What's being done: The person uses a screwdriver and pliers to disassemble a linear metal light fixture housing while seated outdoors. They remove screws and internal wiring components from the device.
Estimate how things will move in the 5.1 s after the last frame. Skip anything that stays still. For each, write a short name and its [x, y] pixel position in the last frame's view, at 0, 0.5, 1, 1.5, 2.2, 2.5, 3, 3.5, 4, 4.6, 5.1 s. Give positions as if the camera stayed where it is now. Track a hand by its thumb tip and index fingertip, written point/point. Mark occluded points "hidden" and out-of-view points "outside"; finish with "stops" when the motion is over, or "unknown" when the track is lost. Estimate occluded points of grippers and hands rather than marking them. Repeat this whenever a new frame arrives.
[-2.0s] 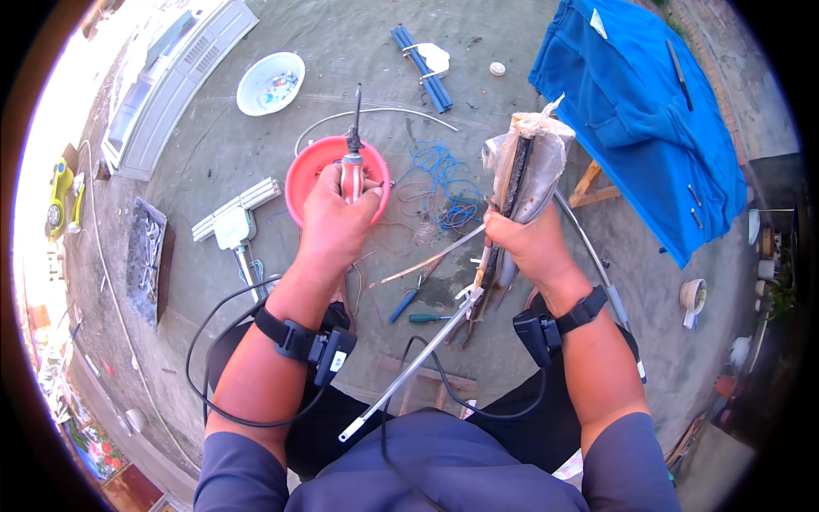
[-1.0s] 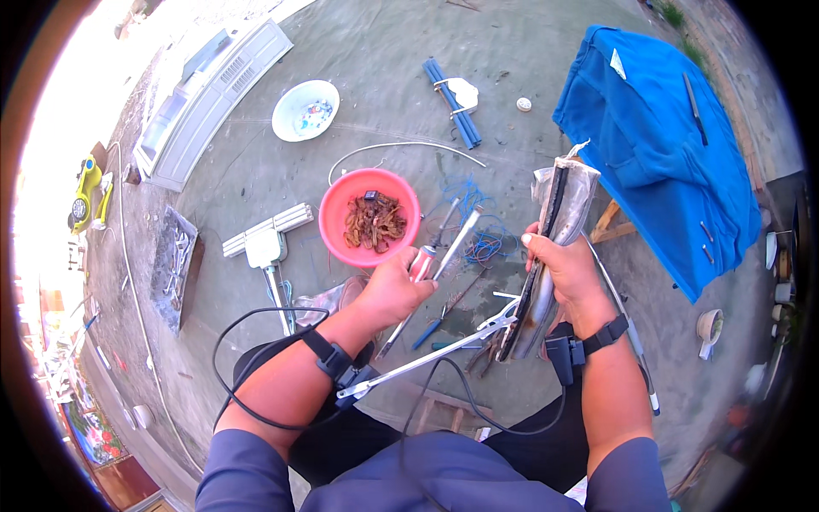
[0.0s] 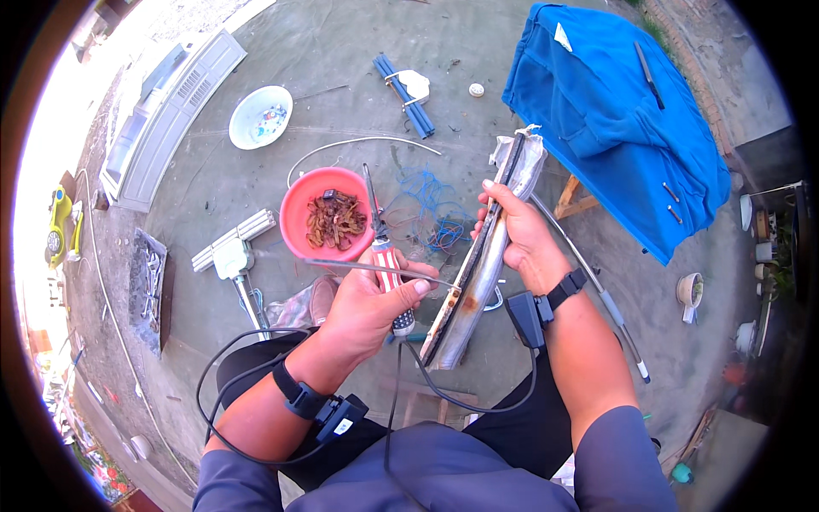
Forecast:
flag-patterned screwdriver: [385, 262] [353, 220] [352, 191] [351, 223] [382, 261] [383, 263] [385, 267] [394, 270] [395, 270] [408, 278] [398, 280]
long rusty white fixture housing with metal arm: [486, 250] [458, 259] [439, 259] [468, 217] [494, 184] [493, 179] [495, 180] [501, 178] [498, 181] [490, 191] [493, 177]
left hand: [428, 285]/[411, 263] [391, 220]/[380, 219] [387, 192]/[377, 185] [381, 223]/[375, 220] [371, 295]/[369, 259] [369, 296]/[367, 262] [370, 297]/[371, 264] [375, 298]/[383, 265] [376, 292]/[387, 275] [389, 306]/[399, 282] [384, 300]/[374, 267]
right hand: [491, 181]/[484, 199] [465, 195]/[453, 203] [441, 245]/[422, 243] [456, 235]/[447, 219] [479, 199]/[476, 191] [481, 199]/[479, 190] [484, 201]/[481, 191] [494, 204]/[491, 196] [495, 216]/[489, 189] [490, 225]/[491, 214] [493, 224]/[493, 208]

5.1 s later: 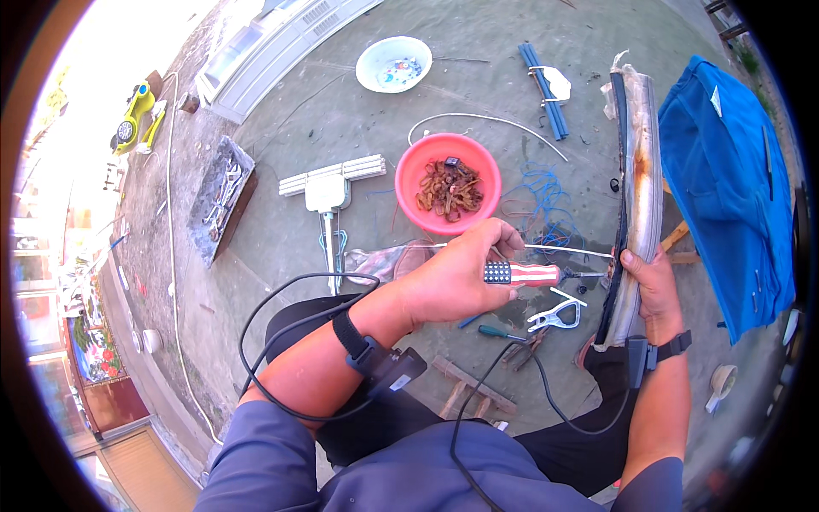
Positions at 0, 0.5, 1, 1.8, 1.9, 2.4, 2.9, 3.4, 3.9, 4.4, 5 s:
flag-patterned screwdriver: [537, 275] [544, 253] [545, 250] [539, 250] [537, 252] [534, 263] [532, 266] [526, 278] [531, 262] [528, 268] [528, 259]
long rusty white fixture housing with metal arm: [636, 207] [650, 206] [652, 208] [639, 210] [635, 216] [638, 215] [642, 209] [629, 212] [639, 211] [653, 208] [642, 210]
left hand: [517, 290]/[516, 254] [518, 253]/[511, 236] [519, 251]/[507, 231] [507, 252]/[504, 228] [507, 245]/[502, 232] [506, 283]/[507, 247] [505, 284]/[506, 253] [507, 278]/[502, 277] [502, 281]/[505, 247] [501, 275]/[495, 253] [496, 258]/[489, 231]

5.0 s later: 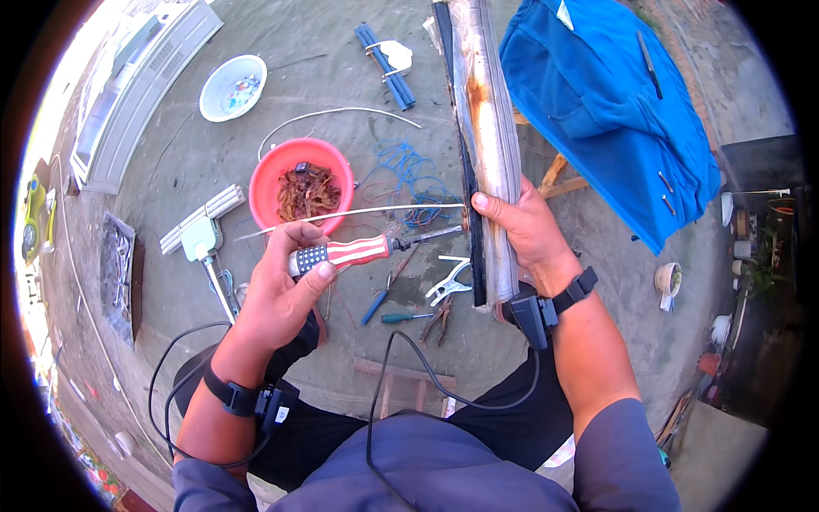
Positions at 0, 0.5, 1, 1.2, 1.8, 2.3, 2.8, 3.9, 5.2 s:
flag-patterned screwdriver: [365, 250] [364, 248] [367, 247] [364, 244] [363, 243] [366, 246] [369, 242] [364, 237] [401, 332]
long rusty white fixture housing with metal arm: [488, 154] [487, 153] [489, 154] [492, 151] [494, 154] [497, 150] [501, 148] [501, 149] [466, 168]
left hand: [327, 261]/[317, 235] [322, 247]/[323, 239] [328, 253]/[324, 238] [326, 254]/[322, 229] [319, 242]/[318, 227] [325, 254]/[327, 238] [321, 243]/[319, 223] [313, 227]/[317, 218] [437, 258]/[426, 251]
right hand: [476, 194]/[475, 175] [476, 195]/[475, 177] [479, 193]/[477, 173] [479, 192]/[477, 173] [479, 192]/[478, 173] [483, 190]/[481, 174] [485, 187]/[484, 171] [486, 186]/[483, 171] [454, 220]/[449, 191]

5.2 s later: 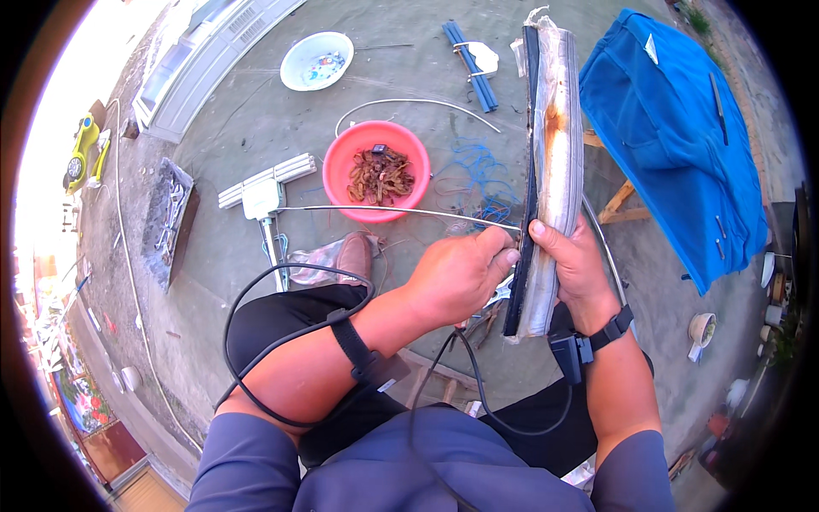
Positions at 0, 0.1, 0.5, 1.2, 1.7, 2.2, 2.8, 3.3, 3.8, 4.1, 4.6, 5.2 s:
flag-patterned screwdriver: [462, 323] [462, 323] [446, 328] [443, 314] [359, 228] [395, 222] [456, 231] [456, 231] [459, 231] [454, 232] [458, 231] [452, 220]
long rusty white fixture housing with metal arm: [552, 177] [552, 175] [551, 173] [560, 171] [584, 169] [602, 169] [596, 174] [589, 176] [583, 174] [578, 175] [585, 173] [577, 175]
left hand: [511, 257]/[501, 249] [508, 255]/[499, 255] [510, 256]/[500, 249] [483, 231]/[477, 250] [328, 153]/[332, 165] [344, 172]/[359, 174] [430, 259]/[424, 222] [430, 258]/[426, 220] [429, 258]/[434, 224] [427, 259]/[429, 227] [425, 243]/[414, 211] [403, 207]/[401, 198]
right hand: [534, 224]/[531, 196] [534, 224]/[529, 195] [533, 223]/[527, 197] [540, 216]/[542, 199] [566, 204]/[563, 196] [579, 204]/[578, 191] [579, 203]/[571, 200] [575, 209]/[566, 201] [569, 210]/[561, 202] [564, 213]/[557, 206] stops

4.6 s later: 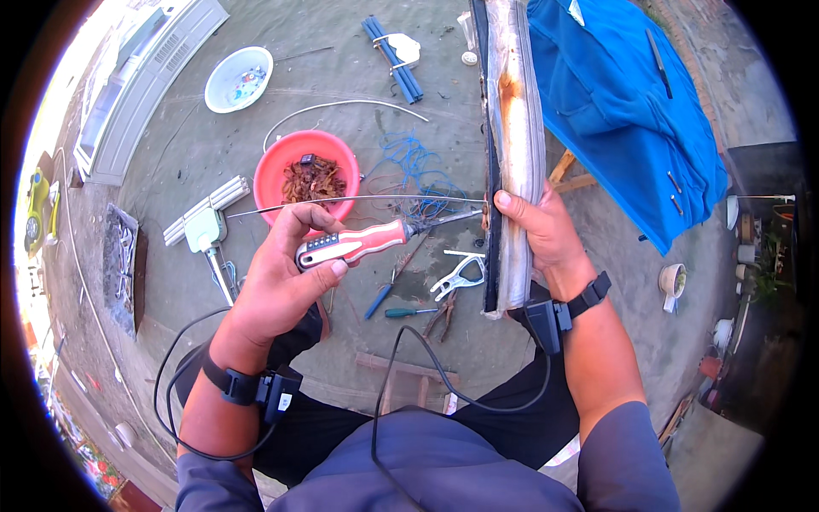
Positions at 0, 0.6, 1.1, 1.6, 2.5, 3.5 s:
left hand: [346, 256]/[332, 224] [321, 222]/[320, 212] [338, 231]/[336, 229] [343, 238]/[336, 226] [347, 231]/[343, 245] [345, 237]/[338, 219]

